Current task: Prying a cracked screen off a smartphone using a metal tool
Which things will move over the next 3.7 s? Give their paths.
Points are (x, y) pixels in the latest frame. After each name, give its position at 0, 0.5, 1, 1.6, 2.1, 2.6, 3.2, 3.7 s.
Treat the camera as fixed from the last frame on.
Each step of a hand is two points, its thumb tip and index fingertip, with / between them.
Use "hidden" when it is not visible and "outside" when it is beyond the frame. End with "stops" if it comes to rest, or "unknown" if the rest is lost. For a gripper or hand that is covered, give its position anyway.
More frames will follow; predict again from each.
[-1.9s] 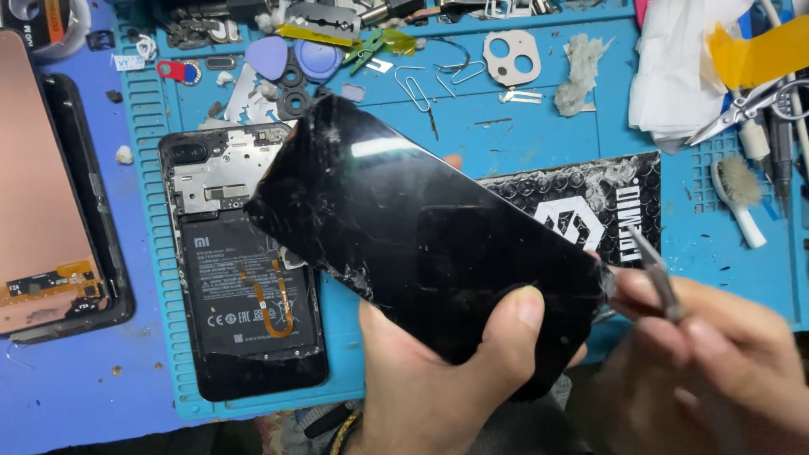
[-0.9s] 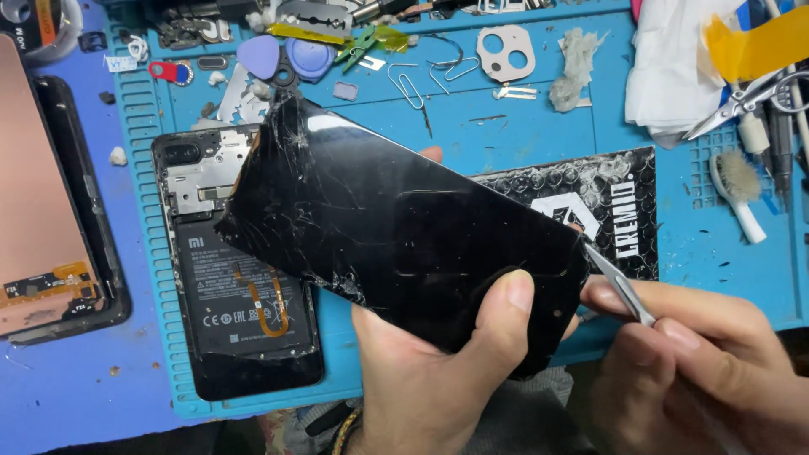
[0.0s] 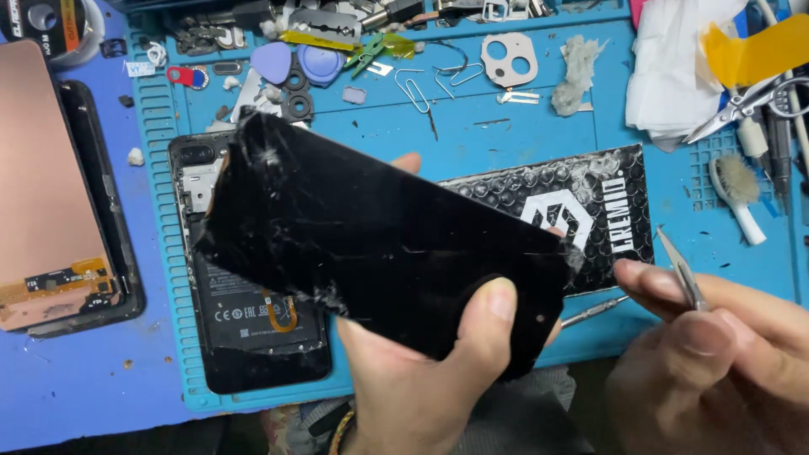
metal scalpel tool: (693, 293) (670, 268) (649, 245) (604, 229) (603, 244) (645, 240) (605, 241) (779, 259)
right hand: (687, 325)/(718, 307) (806, 284)/(748, 212) (611, 254)/(611, 248) (603, 253)/(603, 238) (627, 243)/(627, 233) (655, 245)/(633, 228) (601, 253)/(600, 241) (730, 251)/(730, 282)

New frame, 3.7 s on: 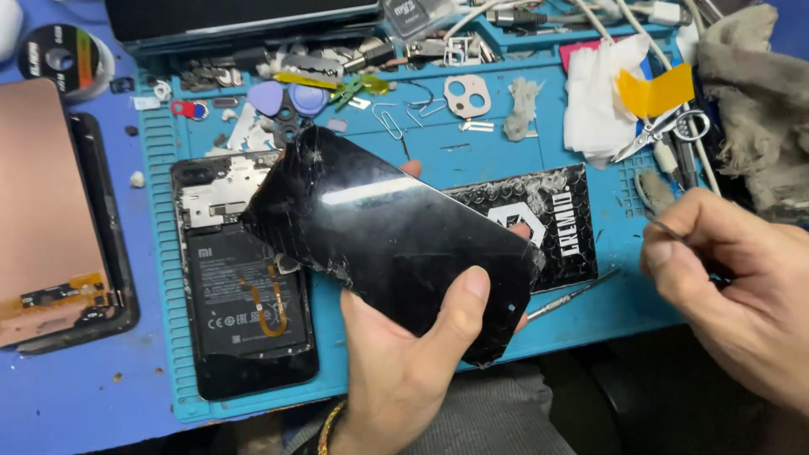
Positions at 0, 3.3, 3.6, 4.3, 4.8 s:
metal scalpel tool: (689, 248) (584, 230) (563, 228) (551, 248) (592, 246)
left hand: (485, 275)/(416, 172) (504, 296)/(432, 205) (507, 251)/(430, 164) (500, 277)/(442, 175) (493, 281)/(436, 176)
right hand: (652, 243)/(656, 270) (538, 264)/(535, 251) (531, 247)/(525, 250) (555, 258)/(556, 243) (592, 243)/(583, 237)

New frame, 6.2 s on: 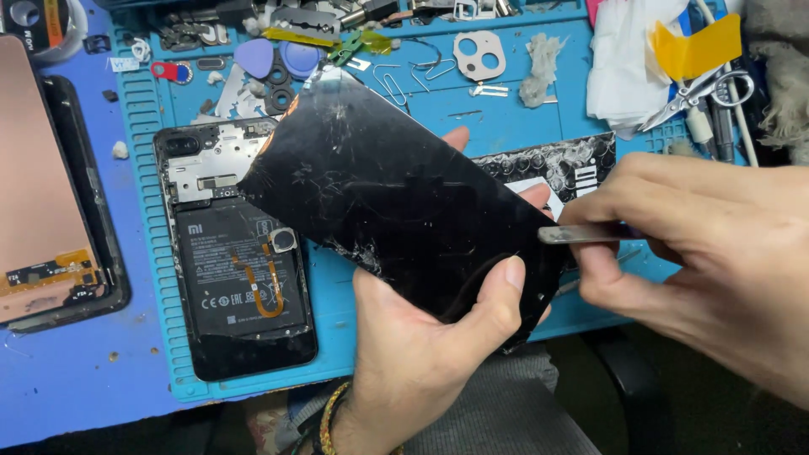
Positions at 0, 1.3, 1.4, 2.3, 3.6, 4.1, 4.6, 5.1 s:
cracked black phone screen: (404, 211) (407, 214) (410, 215) (417, 213) (408, 214) (409, 216) (404, 231) (408, 218)
metal scalpel tool: (592, 233) (627, 210) (603, 221) (596, 217) (681, 228) (701, 236) (690, 233) (642, 231)
left hand: (521, 265)/(467, 155) (516, 237)/(440, 136) (525, 246)/(444, 135) (521, 241)/(454, 143) (508, 242)/(443, 140) (516, 254)/(450, 135) (522, 264)/(448, 137) (514, 240)/(435, 144)
right hand: (583, 228)/(579, 245) (610, 222)/(569, 193) (558, 239)/(538, 216) (589, 216)/(576, 231) (643, 224)/(693, 240) (638, 231)/(657, 248) (686, 236)/(677, 282) (664, 237)/(657, 268)

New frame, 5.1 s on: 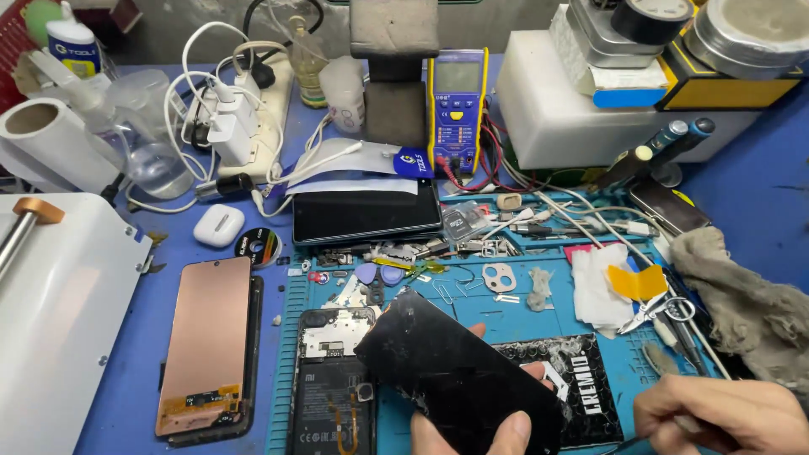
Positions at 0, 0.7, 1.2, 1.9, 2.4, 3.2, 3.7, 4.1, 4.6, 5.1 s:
metal scalpel tool: (627, 408) (597, 406) (588, 401) (578, 381) (576, 386) (702, 430) (659, 421) (642, 394) (636, 390) (633, 387)
left hand: (527, 399)/(475, 332) (528, 418)/(480, 337) (521, 402)/(464, 336) (514, 403)/(457, 329) (515, 403)/(455, 332) (510, 410)/(469, 333) (522, 417)/(475, 332) (515, 414)/(472, 335) (518, 417)/(479, 336) (522, 419)/(488, 338)
right hand: (648, 416)/(656, 446) (576, 409)/(573, 423) (570, 407)/(561, 411) (569, 397)/(566, 411) (557, 391)/(540, 387) (673, 441)/(660, 423) (590, 403)/(581, 417) (574, 408)/(563, 400) (569, 423)/(578, 416) (579, 435)/(605, 424)

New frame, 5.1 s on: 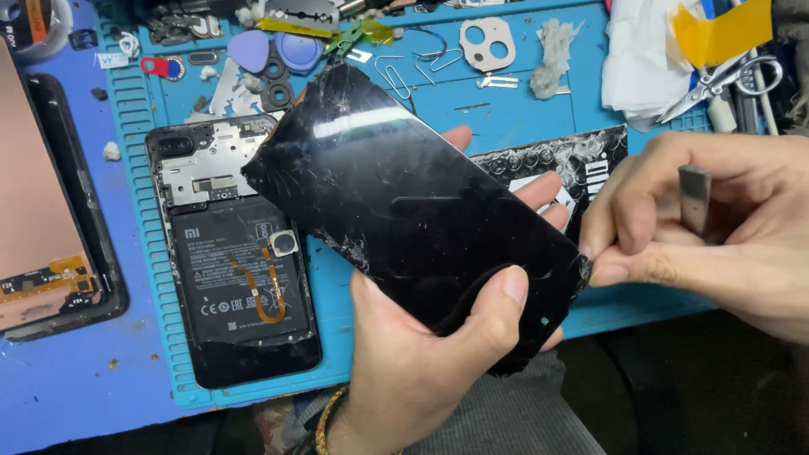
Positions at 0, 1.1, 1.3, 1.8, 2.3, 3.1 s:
metal scalpel tool: (694, 200) (639, 233) (620, 240) (674, 248) (715, 258) (634, 240)
left hand: (522, 279)/(462, 143) (523, 279)/(459, 142) (529, 279)/(458, 141) (524, 276)/(452, 139) (529, 277)/(449, 138) (520, 276)/(441, 140)
right hand: (587, 270)/(631, 254) (589, 230)/(591, 255) (594, 236)/(587, 248) (650, 241)/(634, 249) (613, 260)/(600, 260) (586, 249)/(590, 290)

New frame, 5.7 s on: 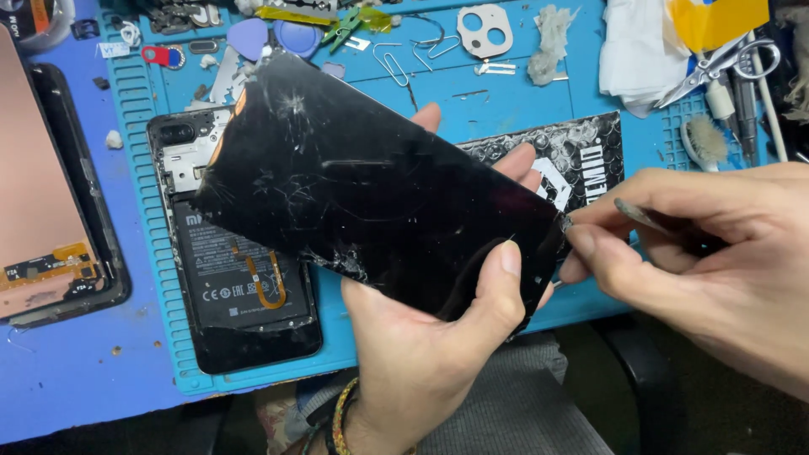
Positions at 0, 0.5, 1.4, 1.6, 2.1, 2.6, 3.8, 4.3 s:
cracked black phone screen: (382, 193) (378, 196) (383, 196) (387, 199) (399, 201) (403, 203) stops
metal scalpel tool: hidden hidden (627, 229) (659, 230) (644, 232) (658, 228) (642, 233) (636, 231)
left hand: (516, 248)/(426, 124) (515, 251)/(425, 125) (513, 251)/(431, 123) (510, 248)/(428, 119) (514, 260)/(441, 121) stops

